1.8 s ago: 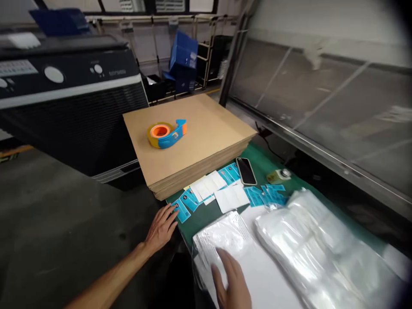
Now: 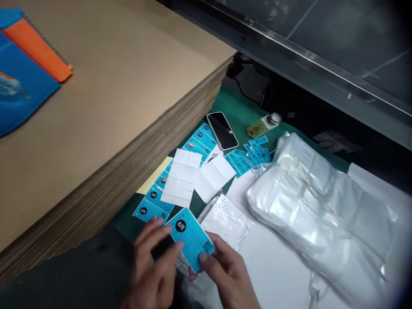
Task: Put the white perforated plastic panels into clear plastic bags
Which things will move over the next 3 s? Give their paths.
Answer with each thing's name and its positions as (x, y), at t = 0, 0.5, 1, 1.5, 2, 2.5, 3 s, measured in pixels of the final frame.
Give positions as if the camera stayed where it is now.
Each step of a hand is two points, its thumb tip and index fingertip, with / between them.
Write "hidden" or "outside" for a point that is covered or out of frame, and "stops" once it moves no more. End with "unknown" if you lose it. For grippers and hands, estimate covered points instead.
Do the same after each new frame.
blue label with black circle: (191, 239) (218, 241) (229, 244) (212, 219) (243, 195) (242, 180) (235, 187)
left hand: (169, 248)/(179, 236) (213, 235)/(213, 249) (223, 235)/(223, 245) (207, 210)/(208, 211) (240, 179)/(241, 184) (246, 173)/(249, 176) (241, 175)/(244, 174)
right hand: (201, 249)/(191, 236) (241, 238)/(222, 226) (257, 238)/(237, 236) (260, 196)/(254, 185) (247, 154)/(246, 149) (246, 154)/(244, 151) (249, 147)/(249, 150)

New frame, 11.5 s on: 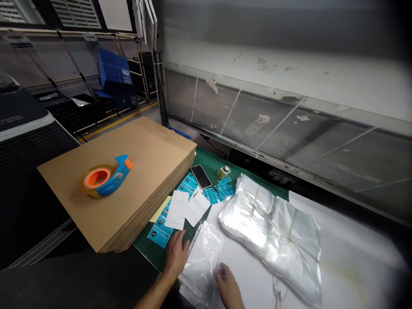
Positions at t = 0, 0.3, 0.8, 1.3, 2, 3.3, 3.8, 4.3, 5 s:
white-backed sheet of blue numbered labels: (177, 209) (177, 209) (179, 211) (183, 209) (238, 269) (247, 269) stops
craft knife with cream handle: (279, 302) (279, 302) (279, 302) (279, 302) (279, 302) outside (258, 284) (267, 282) (277, 298)
left hand: (186, 239)/(187, 230) (183, 225)/(182, 212) (168, 213)/(168, 210) (180, 212)/(181, 212) (219, 245)/(222, 242) (254, 284)/(251, 265) (244, 276)/(246, 265) (244, 275)/(249, 270) (250, 280)/(254, 270)
right hand: (215, 264)/(217, 260) (215, 247)/(216, 242) (195, 239)/(195, 235) (186, 221)/(185, 221) (230, 270)/(229, 270) outside (268, 301)/(260, 284) (275, 295)/(267, 285) outside/(282, 298)

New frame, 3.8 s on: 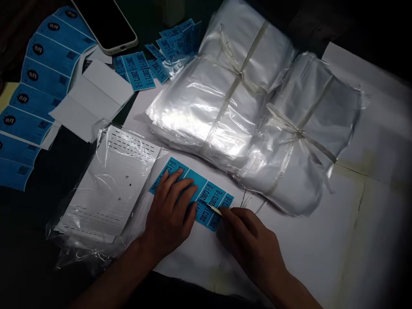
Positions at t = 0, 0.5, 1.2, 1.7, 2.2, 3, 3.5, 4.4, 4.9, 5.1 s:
craft knife with cream handle: (216, 210) (234, 209) (247, 222) (219, 214) (218, 213) (218, 212) (224, 211) (239, 211) (224, 225) (221, 225)
left hand: (194, 202)/(199, 187) (192, 201)/(203, 193) (201, 207)/(213, 192) (202, 216)/(209, 196) (203, 217)/(211, 197) (203, 212)/(208, 196) (203, 212)/(209, 196) (202, 212)/(210, 196) (204, 224)/(211, 198) (203, 225)/(211, 197)
right hand: (230, 225)/(221, 207) (244, 223)/(234, 208) (266, 235)/(255, 221) (235, 223)/(224, 211) (236, 222)/(224, 210) (235, 221)/(225, 210) (242, 221)/(230, 211) (259, 222)/(248, 211) (242, 233)/(230, 223) (241, 234)/(228, 224)

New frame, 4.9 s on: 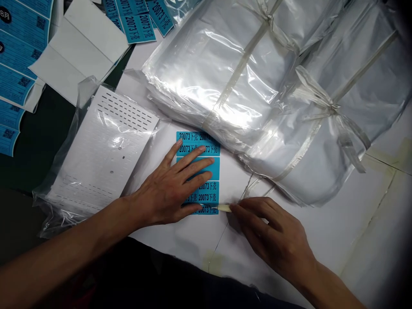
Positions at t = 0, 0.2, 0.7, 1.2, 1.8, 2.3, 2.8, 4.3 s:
white-backed sheet of blue numbered labels: (198, 173) (197, 173) (197, 173) (197, 173) (197, 173) (197, 173) (192, 176) (195, 213)
craft knife with cream handle: (224, 208) (221, 208) (221, 209) (220, 208) (232, 209) (244, 212) (244, 217) (228, 199)
left hand: (202, 205)/(212, 179) (201, 206)/(212, 178) (200, 207)/(213, 178) (201, 207)/(213, 178) (200, 207)/(211, 177) (202, 209)/(212, 178) (192, 209)/(204, 186) (196, 202)/(213, 196)
right hand: (243, 218)/(231, 206) (241, 219)/(229, 207) (239, 219)/(228, 208) (239, 220)/(227, 208) (252, 222)/(242, 208) (266, 225)/(255, 211) (259, 232)/(252, 217) (245, 217)/(237, 198)

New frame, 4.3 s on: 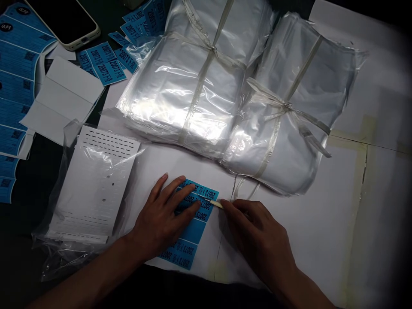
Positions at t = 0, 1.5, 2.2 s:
craft knife with cream handle: (217, 204) (213, 214) (212, 213)
left hand: (188, 213)/(201, 204) (189, 210)/(195, 198) (189, 210)/(194, 197)
right hand: (236, 218)/(224, 202) (230, 227)/(220, 211) (229, 225)/(218, 210)

